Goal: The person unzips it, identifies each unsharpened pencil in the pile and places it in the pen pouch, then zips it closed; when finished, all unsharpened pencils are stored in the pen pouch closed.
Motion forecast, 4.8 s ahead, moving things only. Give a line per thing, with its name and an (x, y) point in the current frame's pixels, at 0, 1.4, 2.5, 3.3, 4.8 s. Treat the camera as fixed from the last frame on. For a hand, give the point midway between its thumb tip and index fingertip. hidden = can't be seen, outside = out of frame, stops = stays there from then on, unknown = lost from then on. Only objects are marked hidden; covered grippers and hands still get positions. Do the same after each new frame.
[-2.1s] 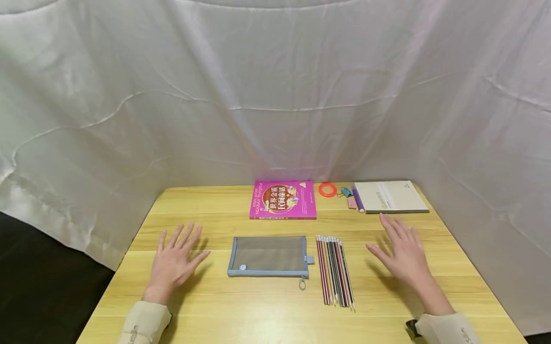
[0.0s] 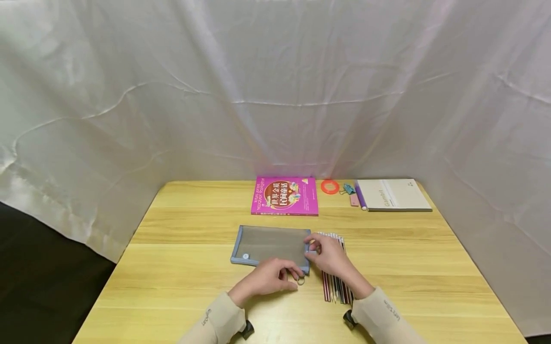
left hand: (301, 283) (305, 280) (301, 272) (300, 270) (255, 268)

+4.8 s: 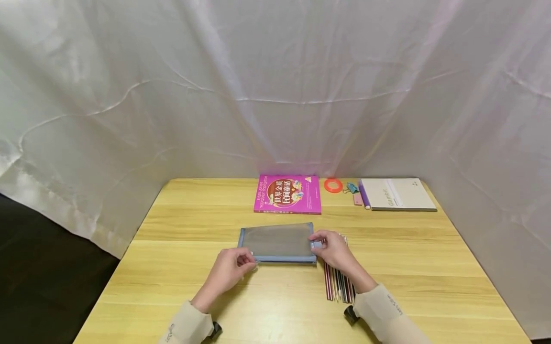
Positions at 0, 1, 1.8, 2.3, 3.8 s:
left hand: (257, 266) (234, 266) (235, 268) (259, 258) (261, 258)

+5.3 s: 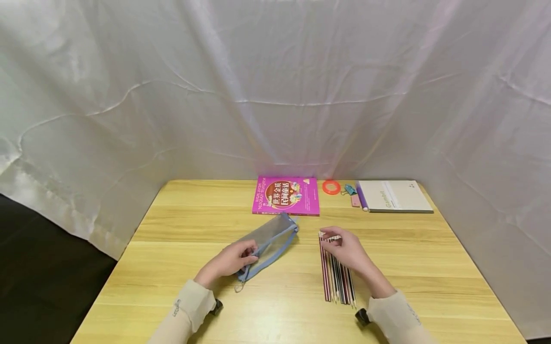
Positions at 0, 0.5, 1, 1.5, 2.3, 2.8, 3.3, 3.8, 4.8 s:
right hand: (324, 237) (353, 238) (349, 247) (348, 251) (349, 247) (351, 247) (343, 253) stops

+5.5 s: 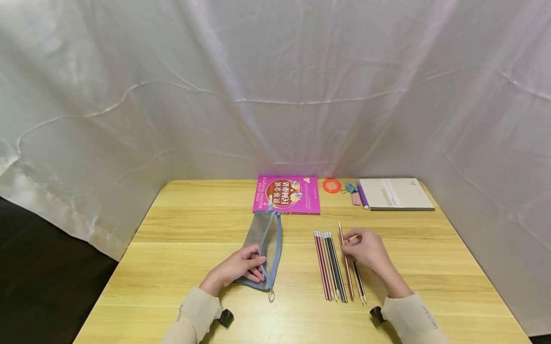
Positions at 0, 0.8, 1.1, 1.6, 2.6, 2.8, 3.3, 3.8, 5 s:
red striped unsharpened pencil: (346, 260) (335, 250) (328, 244) (313, 240) (287, 244) (284, 246) (280, 247) stops
left hand: (263, 261) (266, 262) (269, 262) (270, 261) (270, 259) (270, 257) (271, 256) (274, 255) (276, 254)
right hand: (344, 244) (339, 234) (334, 228) (321, 225) (293, 228) (290, 230) (286, 233) stops

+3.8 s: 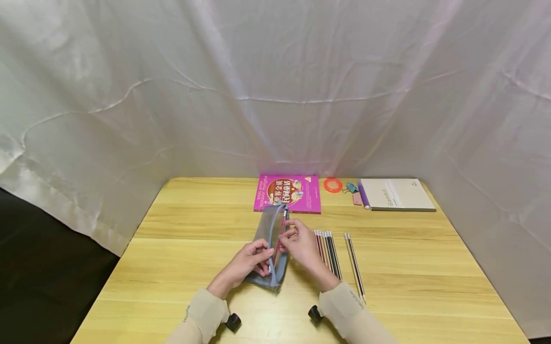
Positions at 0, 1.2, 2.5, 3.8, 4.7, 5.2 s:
right hand: (283, 230) (285, 232) (327, 233) (340, 248) stops

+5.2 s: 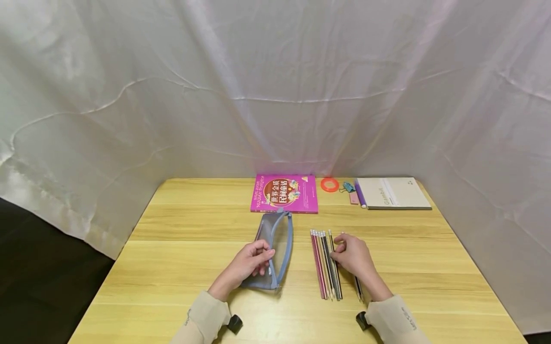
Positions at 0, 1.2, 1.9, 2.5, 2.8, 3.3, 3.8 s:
black striped unsharpened pencil: (336, 264) (336, 262) (329, 250) (310, 242) (302, 242) (294, 245) (290, 246)
right hand: (334, 248) (335, 245) (333, 233) (317, 226) (312, 227) (304, 230) (297, 233)

